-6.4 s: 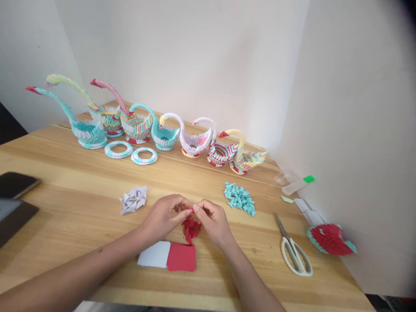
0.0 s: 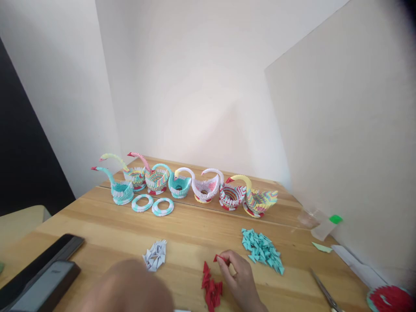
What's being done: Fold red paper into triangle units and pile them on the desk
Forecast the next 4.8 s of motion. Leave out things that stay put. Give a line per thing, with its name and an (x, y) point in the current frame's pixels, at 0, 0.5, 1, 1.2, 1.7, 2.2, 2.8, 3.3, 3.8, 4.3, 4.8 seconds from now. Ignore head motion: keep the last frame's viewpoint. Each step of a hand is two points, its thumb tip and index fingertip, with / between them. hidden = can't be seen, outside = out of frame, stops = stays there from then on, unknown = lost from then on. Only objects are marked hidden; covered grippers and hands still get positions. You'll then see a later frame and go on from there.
small folded red paper piece: (218, 258) (223, 252) (217, 252) (218, 256) (217, 250) (217, 250) (216, 249) (216, 250) stops
left hand: (194, 296)/(202, 277) (223, 256)/(218, 253) (218, 257)/(213, 264) (215, 262)/(212, 268) (218, 253)/(211, 262) (216, 251)/(214, 253) (217, 248)/(212, 244) (215, 253)/(216, 249) (214, 253)/(218, 252) (214, 255)/(215, 258) (212, 254)/(215, 259)
right hand: (219, 258)/(219, 267) (223, 249)/(225, 260) (219, 251)/(219, 259) (218, 256)/(218, 264) (222, 249)/(220, 258) (222, 250)/(219, 249) (219, 253)/(217, 249) stops

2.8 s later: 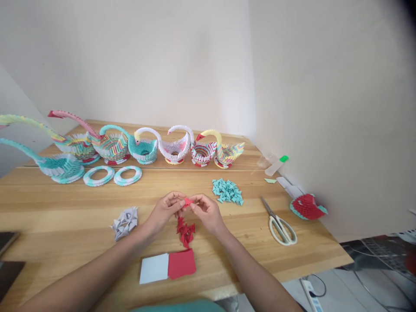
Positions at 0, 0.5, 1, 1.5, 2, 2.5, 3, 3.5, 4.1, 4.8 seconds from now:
left hand: (187, 201)/(184, 199) (187, 206)/(188, 201) (185, 205)/(190, 204) (186, 207)/(187, 209) (184, 207)/(187, 210) (185, 210)/(188, 211) (185, 211)/(191, 202) (181, 203)/(183, 194) (184, 206)/(187, 195) (186, 206)/(186, 193)

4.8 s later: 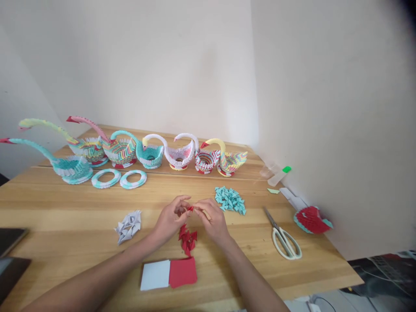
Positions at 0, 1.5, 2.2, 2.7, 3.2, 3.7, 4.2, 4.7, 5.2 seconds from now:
left hand: (189, 212)/(190, 199) (188, 219)/(197, 206) (186, 212)/(191, 200) (186, 211)/(190, 198) (189, 214)/(193, 203) (192, 214)/(196, 212) (190, 211)/(195, 209) (188, 208)/(187, 214) (189, 209)/(187, 214)
right hand: (196, 209)/(191, 207) (193, 216)/(192, 217) (193, 211)/(192, 209) (193, 209)/(192, 207) (195, 211)/(193, 206) (198, 209)/(195, 200) (195, 210)/(191, 202) (190, 210)/(188, 205) (190, 210)/(190, 211)

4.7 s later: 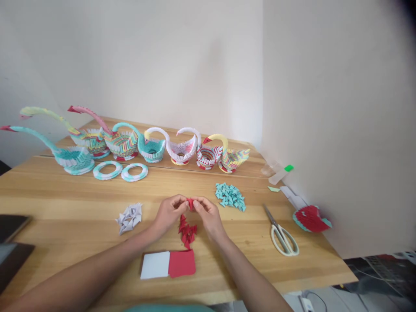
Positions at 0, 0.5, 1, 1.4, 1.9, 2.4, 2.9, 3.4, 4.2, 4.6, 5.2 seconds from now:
small folded red paper piece: (190, 204) (190, 205) (191, 206) (191, 206) (193, 207) (194, 204) (191, 204) (196, 206) stops
left hand: (189, 202)/(188, 207) (191, 203)/(188, 208) (191, 204)/(189, 207) (190, 206)/(190, 210) (194, 206)/(195, 210) (192, 207)/(193, 211) (190, 197)/(192, 209) (193, 206)/(197, 206) (192, 208)/(196, 208) (195, 208)/(196, 213) (193, 201)/(195, 207)
right hand: (192, 204)/(190, 199) (192, 204)/(192, 205) (192, 203)/(194, 206) (193, 207)/(192, 207) (197, 204)/(195, 208) (197, 204)/(194, 206) (200, 204)/(191, 206) (198, 205)/(196, 208) (198, 206)/(196, 209) stops

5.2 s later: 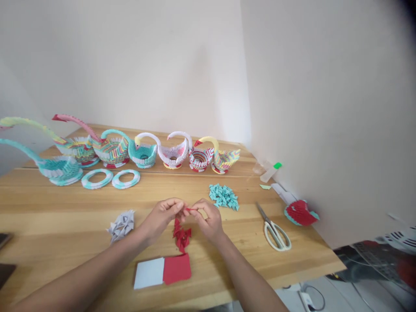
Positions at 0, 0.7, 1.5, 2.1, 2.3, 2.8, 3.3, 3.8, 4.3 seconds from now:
small folded red paper piece: (187, 211) (185, 219) (180, 219) (180, 219) (181, 220) (180, 219) (171, 209) (171, 209) (175, 215)
white-handled scissors: (272, 228) (272, 228) (272, 228) (272, 228) (272, 228) (272, 228) (272, 228) (252, 229) (205, 248)
left hand: (184, 204)/(187, 210) (184, 219)/(187, 222) (178, 218)/(179, 222) (178, 218)/(178, 222) (179, 217)/(177, 222) (178, 216)/(179, 219) (170, 211)/(171, 206) (170, 208)/(170, 207) (175, 213)/(176, 212)
right hand: (192, 210)/(190, 214) (187, 219)/(185, 221) (182, 219)/(182, 223) (183, 220)/(181, 221) (183, 220)/(181, 223) (180, 219)/(183, 225) (251, 218)/(246, 218) (254, 237)/(254, 224) (210, 255)/(200, 239)

